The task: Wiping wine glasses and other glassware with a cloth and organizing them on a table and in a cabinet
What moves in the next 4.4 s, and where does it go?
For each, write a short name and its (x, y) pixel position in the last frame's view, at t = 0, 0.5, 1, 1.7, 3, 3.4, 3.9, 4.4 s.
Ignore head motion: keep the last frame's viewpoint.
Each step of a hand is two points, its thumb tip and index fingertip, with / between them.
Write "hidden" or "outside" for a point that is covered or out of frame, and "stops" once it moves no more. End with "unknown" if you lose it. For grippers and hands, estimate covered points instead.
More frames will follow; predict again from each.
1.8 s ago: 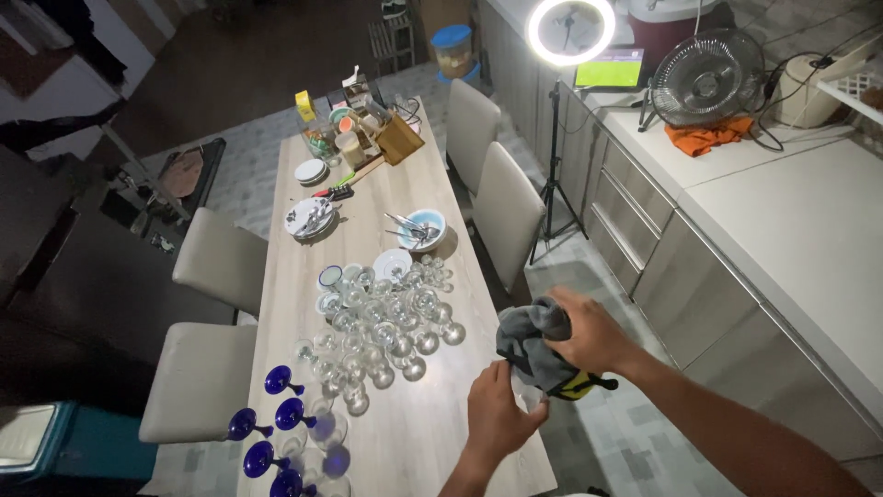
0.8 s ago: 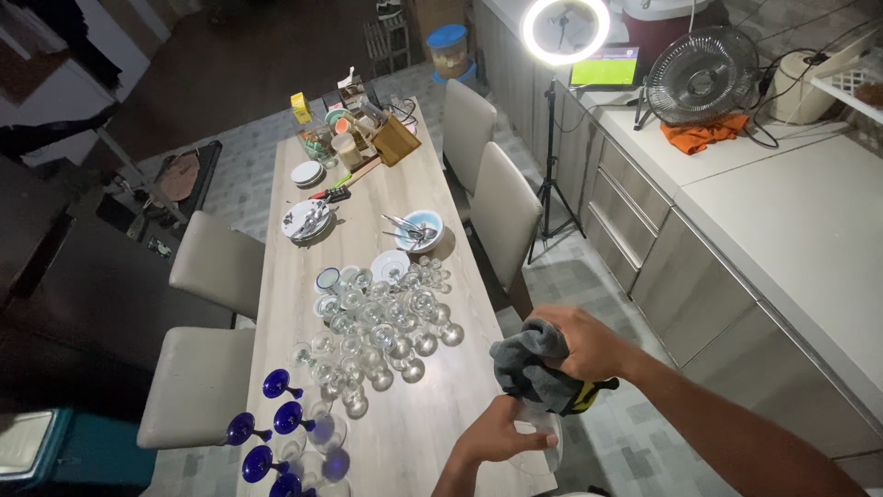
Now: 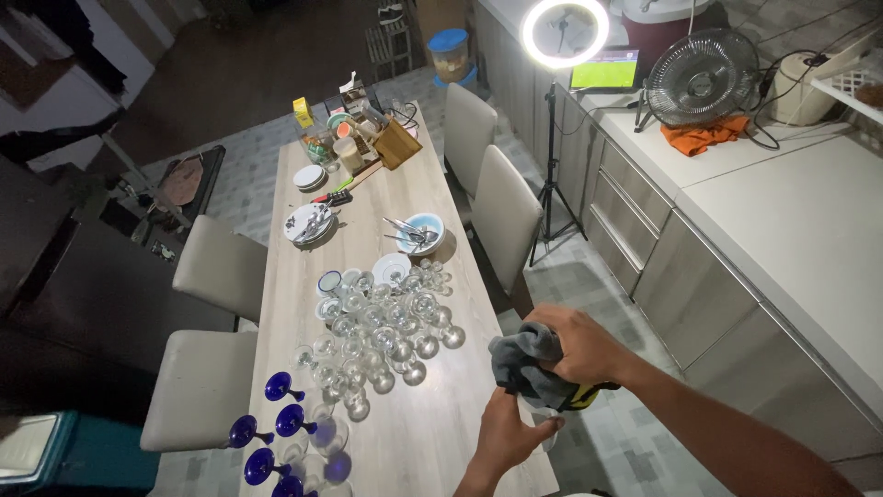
grey and yellow cloth: (535, 369) (546, 365) (539, 382) (536, 383) (528, 369) (531, 371) (529, 388) (533, 364)
blue-stemmed wine glass: (535, 409) (530, 402) (531, 421) (531, 422) (519, 402) (522, 405) (521, 425) (518, 403)
left hand: (559, 419)/(532, 386) (548, 426)/(529, 392) (540, 449)/(545, 400) (545, 446)/(547, 401) (536, 419)/(522, 381) (545, 421)/(528, 386) (521, 447)/(536, 397) (535, 421)/(517, 394)
right hand: (543, 359)/(525, 338) (538, 349)/(542, 341) (549, 372)/(541, 362) (553, 377)/(537, 361) (527, 367)/(521, 346) (534, 369)/(524, 351) (533, 378)/(526, 364) (528, 353)/(527, 335)

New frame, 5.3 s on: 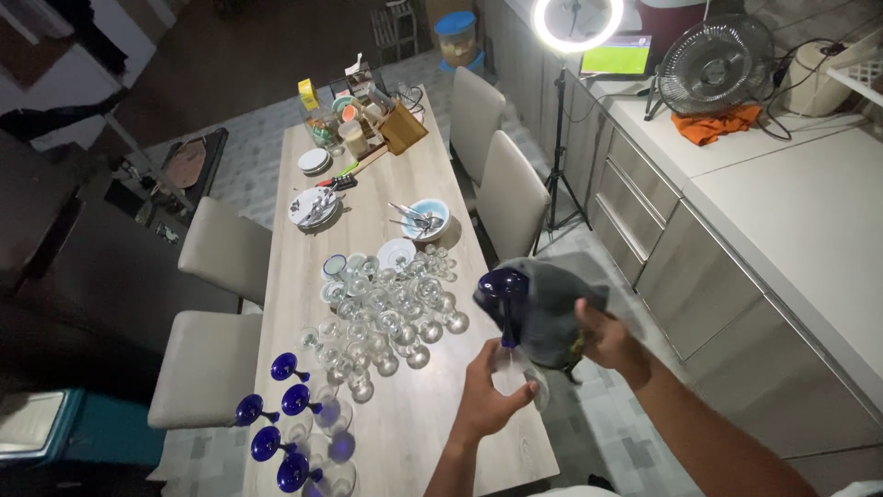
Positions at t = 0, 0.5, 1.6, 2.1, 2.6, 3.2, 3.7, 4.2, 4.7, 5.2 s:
grey and yellow cloth: (555, 312) (552, 321) (543, 351) (548, 316) (555, 328) (535, 386) (532, 384) (527, 375) (512, 366) (523, 381)
blue-stemmed wine glass: (509, 338) (485, 327) (540, 361) (537, 334) (545, 335) (477, 347) (495, 342) (442, 337) (450, 323) (448, 354)
left hand: (539, 377)/(521, 349) (519, 360)/(494, 344) (543, 414)/(560, 385) (558, 393)/(536, 351) (525, 406)/(536, 350) (463, 294)/(448, 275) (456, 311)/(485, 275) (370, 307)/(402, 268) (401, 306)/(436, 295) (386, 310)/(412, 347)
right hand: (574, 324)/(568, 303) (584, 326)/(563, 318) (535, 330)/(526, 340) (524, 299)/(522, 314) (539, 328)/(529, 317) (517, 396)/(511, 383) (514, 405)/(500, 377) (524, 412)/(477, 336) (491, 374)/(478, 348) (499, 388)/(483, 346)

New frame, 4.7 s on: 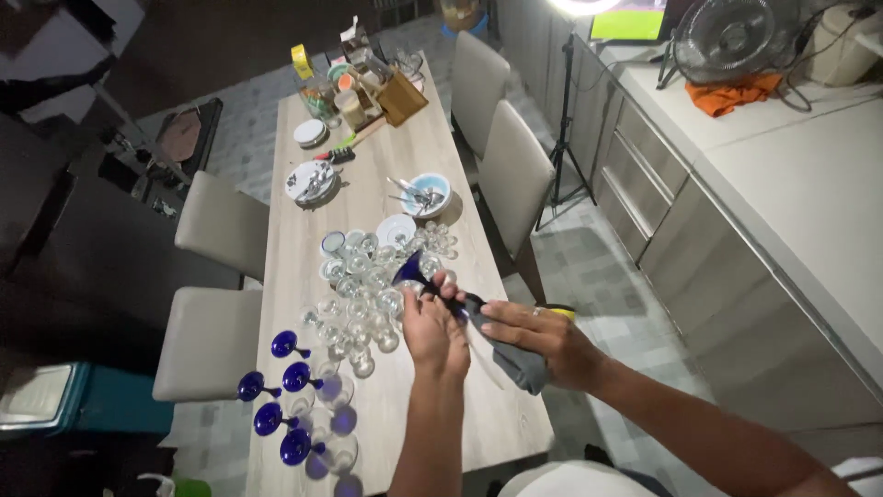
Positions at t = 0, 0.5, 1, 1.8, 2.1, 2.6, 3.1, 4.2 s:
grey and yellow cloth: (519, 352) (529, 366) (521, 351) (505, 368) (478, 343) (458, 384) (456, 371) (408, 418)
blue-stemmed wine glass: (454, 305) (452, 339) (459, 316) (400, 332) (346, 357) (362, 421) (394, 411) (414, 438)
left hand: (403, 288)/(440, 277) (387, 294)/(415, 331) (428, 288)/(452, 308) (347, 326)/(379, 333) (299, 358)/(341, 360) (330, 407)/(369, 410) (401, 408)/(388, 429) (422, 434)/(423, 442)
right hand: (497, 360)/(484, 333) (504, 372)/(488, 329) (506, 343)/(501, 318) (485, 362)/(488, 344) (472, 316)/(476, 315) (441, 358)/(442, 353) (450, 343)/(456, 336) (408, 417)/(406, 416)

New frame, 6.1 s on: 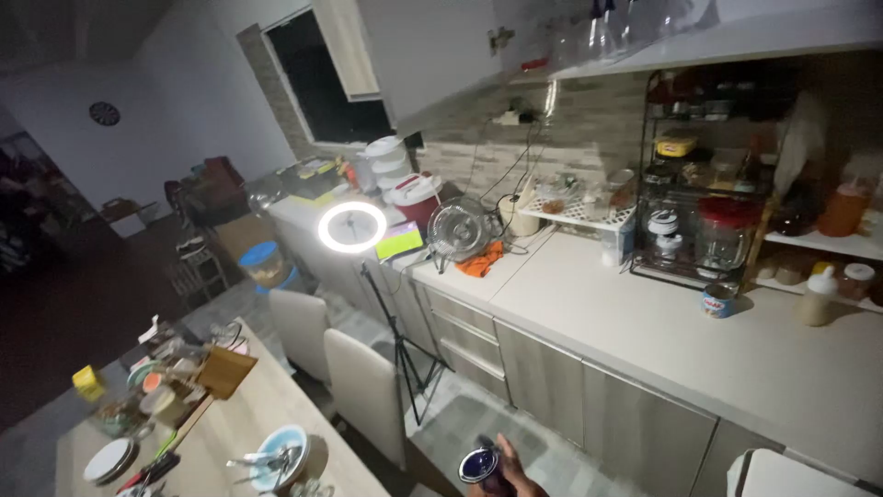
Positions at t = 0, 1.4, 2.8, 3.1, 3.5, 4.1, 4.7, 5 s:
grey and yellow cloth: hidden (604, 194) (629, 30) (632, 30) (632, 34) (640, 14) (611, 8) (587, 39)
blue-stemmed wine glass: hidden (671, 196) outside outside outside outside stops
right hand: (506, 454)/(502, 437) (662, 235)/(660, 231) outside outside outside (661, 6)/(663, 4) outside outside

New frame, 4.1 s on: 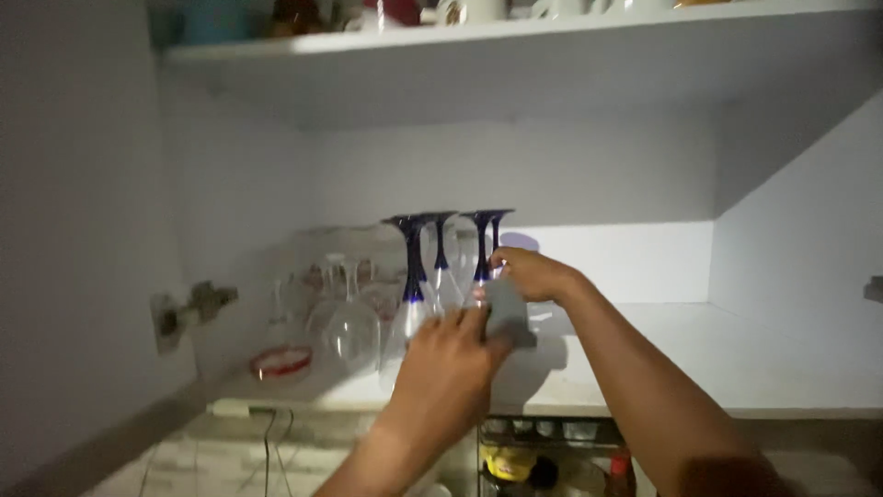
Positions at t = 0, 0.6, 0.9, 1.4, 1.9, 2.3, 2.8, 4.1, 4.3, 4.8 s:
grey and yellow cloth: (506, 318) (467, 308) (446, 406) hidden hidden hidden hidden hidden hidden hidden
blue-stemmed wine glass: (481, 273) (507, 273) (507, 273) hidden hidden hidden hidden hidden hidden hidden
left hand: (472, 364)/(516, 336) (445, 358)/(462, 345) (414, 488)/(448, 448) unknown
right hand: (492, 288)/(494, 286) (480, 235)/(512, 241) (525, 244)/(507, 268) unknown

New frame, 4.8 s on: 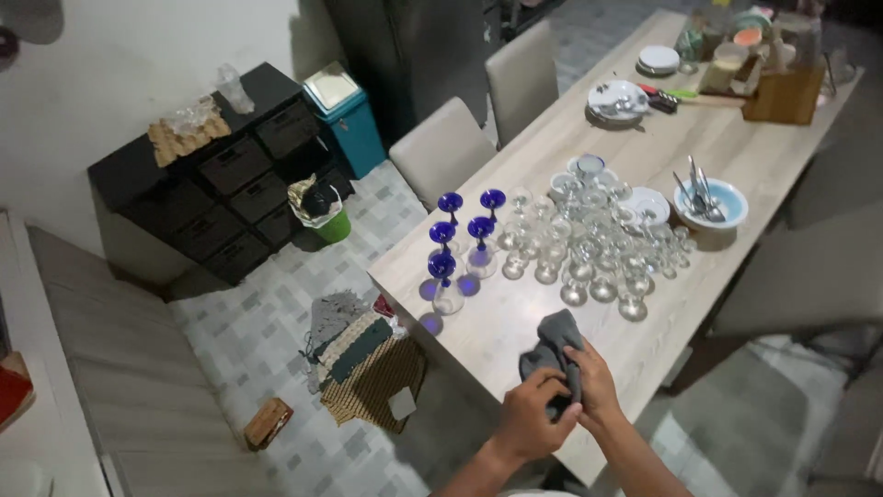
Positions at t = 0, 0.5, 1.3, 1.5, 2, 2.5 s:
grey and yellow cloth: (553, 359) (571, 338) (533, 308) (531, 251) (473, 233) (505, 263)
blue-stemmed wine glass: (446, 282) (446, 282) (444, 269) (463, 267) (462, 295) (491, 292)
left hand: (579, 402)/(573, 394) (464, 318)/(449, 309) (448, 278)/(451, 271) (463, 276)/(463, 272) (470, 292)/(460, 308) (496, 298)/(494, 310)
right hand: (566, 346)/(555, 335) (598, 318)/(584, 313) (563, 302)/(552, 297) (525, 269)/(537, 256) (457, 256)/(479, 245) (499, 258)/(517, 239)

